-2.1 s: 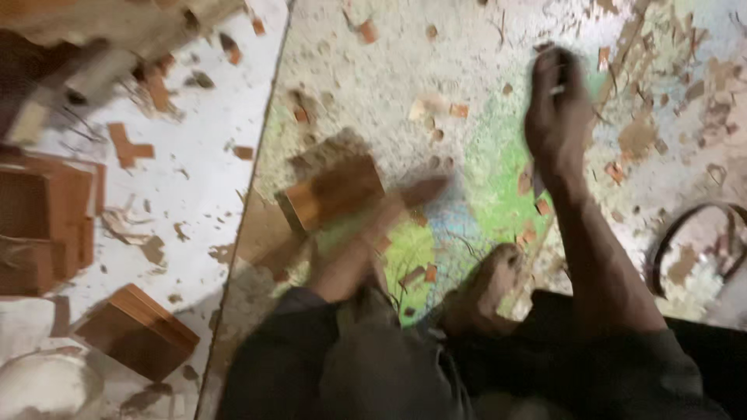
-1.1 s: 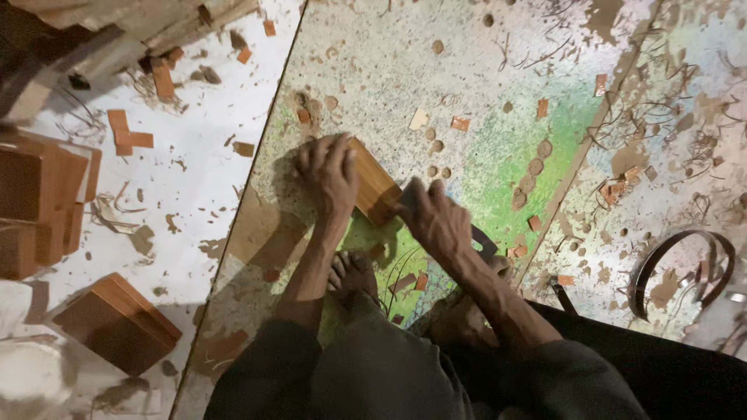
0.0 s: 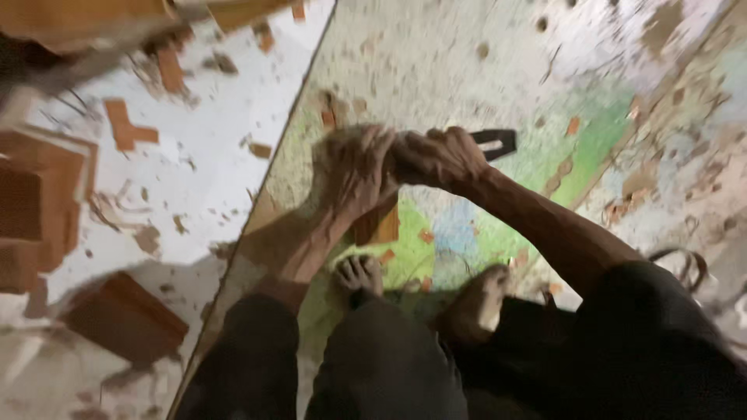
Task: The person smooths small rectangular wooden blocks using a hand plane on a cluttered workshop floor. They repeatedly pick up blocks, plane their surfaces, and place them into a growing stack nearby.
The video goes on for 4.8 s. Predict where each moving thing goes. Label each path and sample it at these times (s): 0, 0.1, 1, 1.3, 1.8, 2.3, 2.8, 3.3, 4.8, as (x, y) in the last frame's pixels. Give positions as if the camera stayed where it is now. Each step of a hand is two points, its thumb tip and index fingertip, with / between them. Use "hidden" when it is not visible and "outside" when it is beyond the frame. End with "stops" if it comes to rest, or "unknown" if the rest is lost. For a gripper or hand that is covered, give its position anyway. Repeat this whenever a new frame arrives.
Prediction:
black slotted plane blade: (469, 146) (461, 118) (456, 157) (453, 232) (454, 218) (455, 225) (430, 203) (420, 234) (453, 203)
golden-brown wooden block: (373, 204) (373, 203) (369, 211) (368, 184) (330, 190) (345, 205) (357, 204) (344, 219) (348, 216)
left hand: (396, 171)/(390, 129) (391, 170)/(386, 127) (389, 180)/(376, 145) (376, 173)/(388, 155) (379, 198)/(386, 174) (311, 172)/(305, 156) (344, 166)/(359, 148) (365, 175)/(359, 172) (383, 196)/(344, 172)
right hand: (396, 172)/(397, 148) (398, 168)/(390, 151) (375, 170)/(381, 148) (383, 205)/(398, 186) (395, 209)/(396, 168) (379, 215)/(386, 195) (353, 177)/(368, 148) (358, 213)/(373, 176) (397, 206)/(381, 177)

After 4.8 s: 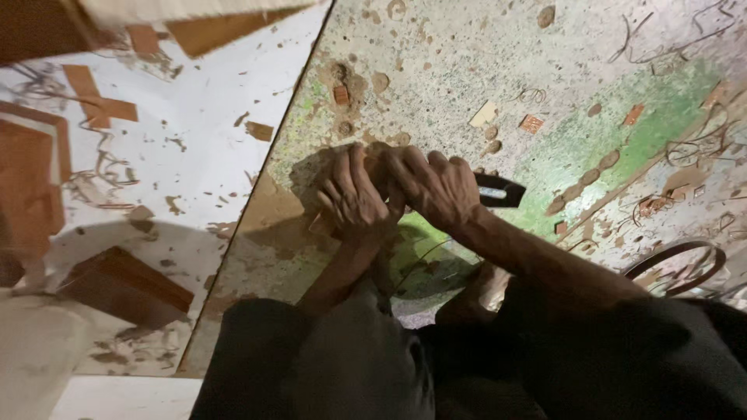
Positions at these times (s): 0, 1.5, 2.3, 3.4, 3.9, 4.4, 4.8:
black slotted plane blade: (474, 187) (459, 157) (465, 176) (461, 208) (462, 218) (453, 162) (582, 131)
golden-brown wooden block: (356, 192) (360, 193) (346, 189) (347, 187) (339, 181) (351, 185) (422, 218)
left hand: (396, 175)/(355, 144) (391, 159)/(356, 132) (389, 162)/(356, 128) (379, 165)/(381, 137) (382, 174)/(374, 144) (368, 168)/(354, 128) (463, 207)/(467, 198)
right hand: (411, 182)/(396, 150) (383, 180)/(368, 147) (386, 157)/(389, 120) (388, 176)/(407, 149) (385, 197)/(403, 171) (379, 167)/(371, 144) (578, 117)/(592, 87)

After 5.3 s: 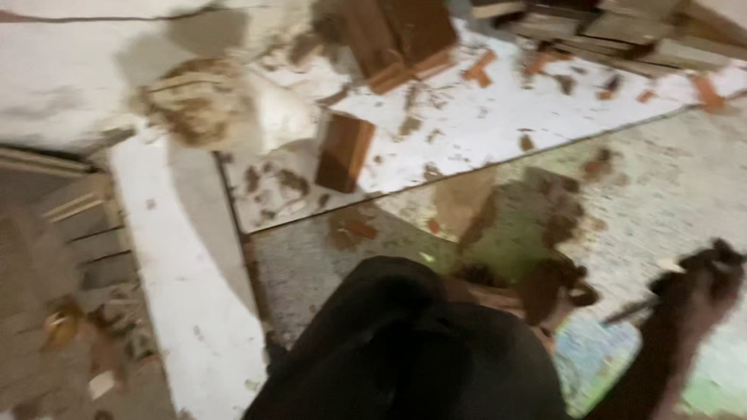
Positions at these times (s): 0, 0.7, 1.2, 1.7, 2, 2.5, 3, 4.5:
black slotted plane blade: (654, 301) (628, 296) (605, 291) (590, 283) (579, 278) (580, 276) (580, 270) (583, 268)
golden-brown wooden block: (539, 294) (377, 165) (387, 160) (396, 164) (395, 158) (428, 169) (489, 17) (573, 190)
left hand: (569, 317)/(576, 310) (381, 206)/(377, 196) (398, 201)/(409, 171) (419, 209)/(405, 168) (416, 188)/(385, 151) (436, 193)/(421, 157) (482, 40)/(465, 17) (563, 191)/(588, 150)
right hand: (697, 258)/(712, 245) (655, 242)/(667, 236) (624, 238)/(637, 231) (590, 239)/(609, 237) (581, 244)/(599, 244) (580, 247)/(610, 239) (577, 247)/(613, 241) (564, 254)/(608, 248)

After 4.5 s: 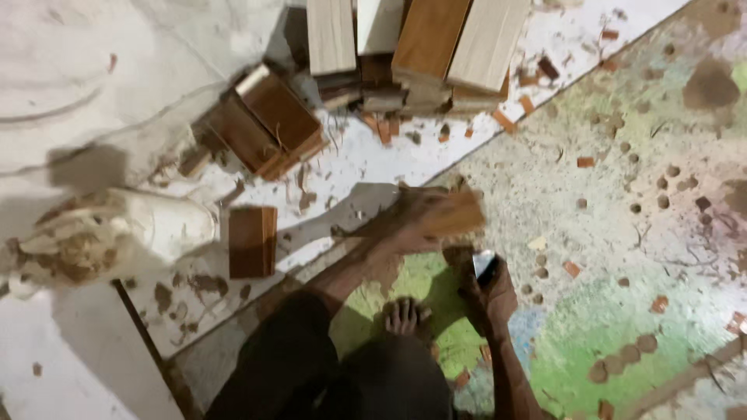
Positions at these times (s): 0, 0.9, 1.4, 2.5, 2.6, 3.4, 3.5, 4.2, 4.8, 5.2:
black slotted plane blade: (483, 275) (484, 278) (521, 307) (522, 345) (524, 340) (481, 348) (499, 361) (532, 319) (531, 303) (503, 368)
golden-brown wooden block: (446, 216) (360, 160) stops
dark reddish-brown wooden block: (280, 110) (276, 104) (428, 278) (467, 292) (469, 289) (455, 271) (456, 273) (429, 260) (445, 258) (456, 274)
left hand: (441, 219)/(443, 183) (319, 116)/(270, 89) (420, 275)/(452, 256) (485, 256)/(492, 255) (486, 256)/(496, 252) (455, 239)/(443, 231) (495, 266)/(499, 255) (471, 272)/(482, 263) (455, 240)/(452, 227) (473, 240)/(480, 234)
right hand: (464, 268)/(494, 252) (465, 270)/(487, 254) (521, 256)/(525, 244) (484, 289)/(505, 276) (482, 291)/(504, 289) (441, 320)/(474, 290) (450, 328)/(493, 303) (471, 279)/(492, 261) (467, 282)/(477, 268) (456, 310)/(477, 302)

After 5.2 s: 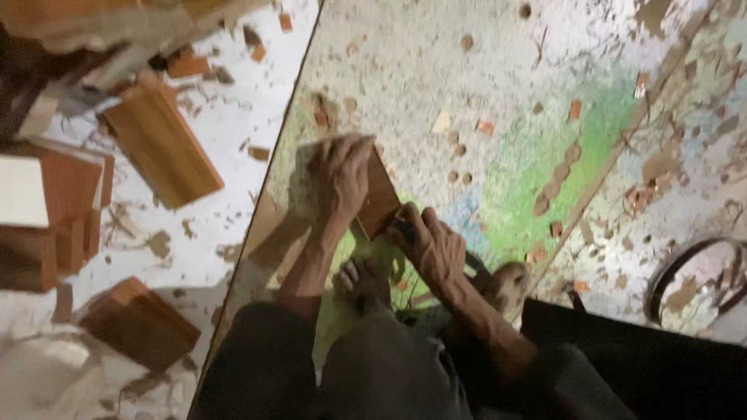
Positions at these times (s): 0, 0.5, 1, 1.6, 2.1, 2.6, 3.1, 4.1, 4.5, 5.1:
black slotted plane blade: (458, 257) (452, 177) (441, 228) (442, 147) (460, 241) (464, 213) (462, 195) (489, 215) (437, 219) (446, 174)
dark reddish-brown wooden block: (371, 194) (365, 199) (355, 216) (355, 205) (368, 199) (354, 213) (338, 207) (361, 179) (355, 187) (368, 192)
left hand: (366, 149)/(370, 136) (364, 167)/(371, 140) (374, 168)/(366, 161) (344, 145)/(330, 141) (386, 174)/(383, 158) (382, 184)/(388, 167) (383, 215)/(383, 202) (393, 157)/(405, 151) (363, 134)/(358, 129) (363, 153)/(369, 138)
right hand: (391, 229)/(405, 208) (372, 173)/(383, 148) (377, 197)/(396, 181) (375, 181)/(372, 159) (397, 232)/(417, 192) (392, 198)/(404, 172) (388, 209)/(386, 175) (426, 204)/(452, 169) (373, 194)/(393, 178) (373, 168)/(384, 137)

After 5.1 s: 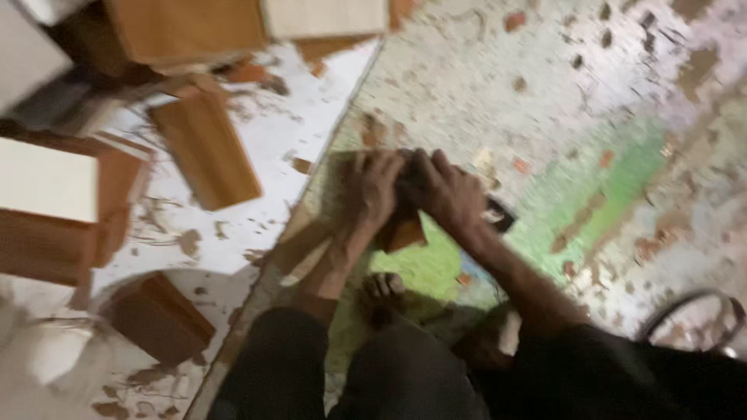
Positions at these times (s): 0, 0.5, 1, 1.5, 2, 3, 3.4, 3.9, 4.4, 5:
black slotted plane blade: (476, 204) (478, 217) (463, 209) (444, 153) (469, 261) (460, 242) (478, 261) (501, 201) (488, 176) (469, 200)
dark reddish-brown wooden block: (394, 210) (384, 216) (377, 206) (380, 209) (399, 198) (390, 196) (406, 193) (387, 214) (394, 206) (392, 213)
left hand: (397, 172)/(405, 159) (376, 177)/(377, 171) (382, 199)/(387, 178) (376, 216)/(370, 202) (405, 169)/(416, 157) (342, 151)/(311, 145) (420, 173)/(411, 149) (419, 192)/(419, 170) (412, 172)/(402, 159) (415, 212)/(398, 158)
right hand: (404, 188)/(419, 160) (404, 213)/(414, 191) (395, 207)/(404, 176) (382, 194)/(381, 173) (421, 214)/(432, 200) (401, 213)/(422, 195) (427, 220)/(450, 201) (426, 211)/(435, 179) (419, 184)/(415, 162) (414, 187)/(429, 148)

